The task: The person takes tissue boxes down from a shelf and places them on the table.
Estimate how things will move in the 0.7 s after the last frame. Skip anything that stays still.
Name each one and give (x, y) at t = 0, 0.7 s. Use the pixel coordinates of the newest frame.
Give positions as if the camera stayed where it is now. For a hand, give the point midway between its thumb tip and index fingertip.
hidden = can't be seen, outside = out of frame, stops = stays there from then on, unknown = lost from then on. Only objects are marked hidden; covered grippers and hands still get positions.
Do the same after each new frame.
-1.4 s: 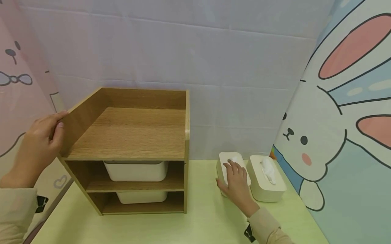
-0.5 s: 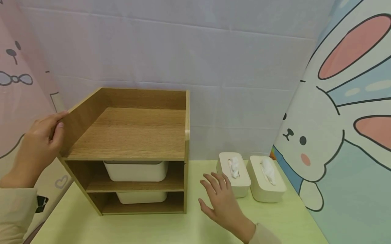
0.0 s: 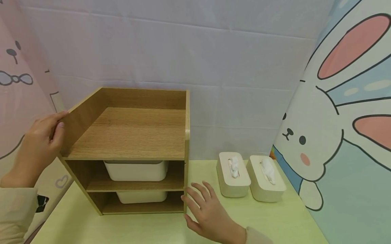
right hand: (182, 205) (151, 206)

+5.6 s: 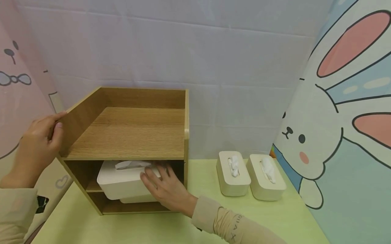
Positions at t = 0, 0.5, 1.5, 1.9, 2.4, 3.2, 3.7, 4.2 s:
cream tissue box: (131, 177) (130, 181) (126, 204) (130, 213) (144, 221) (171, 227) (193, 225) (212, 222)
right hand: (146, 180) (146, 185) (148, 213) (152, 221) (161, 234) (186, 242) (206, 242) (223, 239)

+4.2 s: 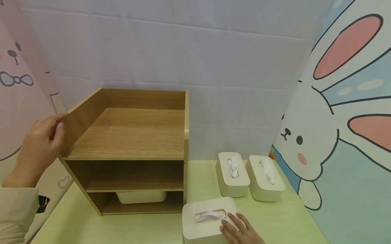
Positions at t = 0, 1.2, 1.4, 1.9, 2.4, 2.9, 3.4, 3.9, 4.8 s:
cream tissue box: (211, 221) (213, 204) (213, 204) (213, 205) (213, 204) (213, 205) (215, 204) (209, 199) (204, 179)
right hand: (222, 237) (222, 220) (220, 220) (218, 218) (222, 220) (226, 212) (225, 220) (207, 216) (196, 190)

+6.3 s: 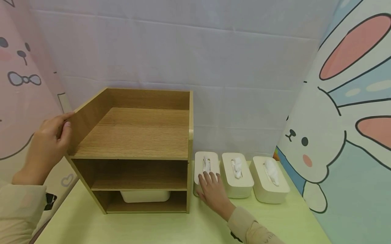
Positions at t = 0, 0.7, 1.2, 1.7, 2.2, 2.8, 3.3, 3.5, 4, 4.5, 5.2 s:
right hand: (197, 183) (188, 210) (171, 220) (160, 214) (153, 206) (154, 199) (154, 200) (154, 200) (153, 204) stops

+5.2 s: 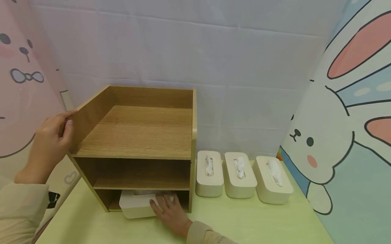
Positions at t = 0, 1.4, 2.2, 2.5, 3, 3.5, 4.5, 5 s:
cream tissue box: (146, 203) (148, 209) (155, 216) (160, 220) (166, 227) (179, 229) (208, 221) (220, 216)
right hand: (155, 204) (160, 213) (167, 234) (173, 238) outside outside (221, 238) (230, 233)

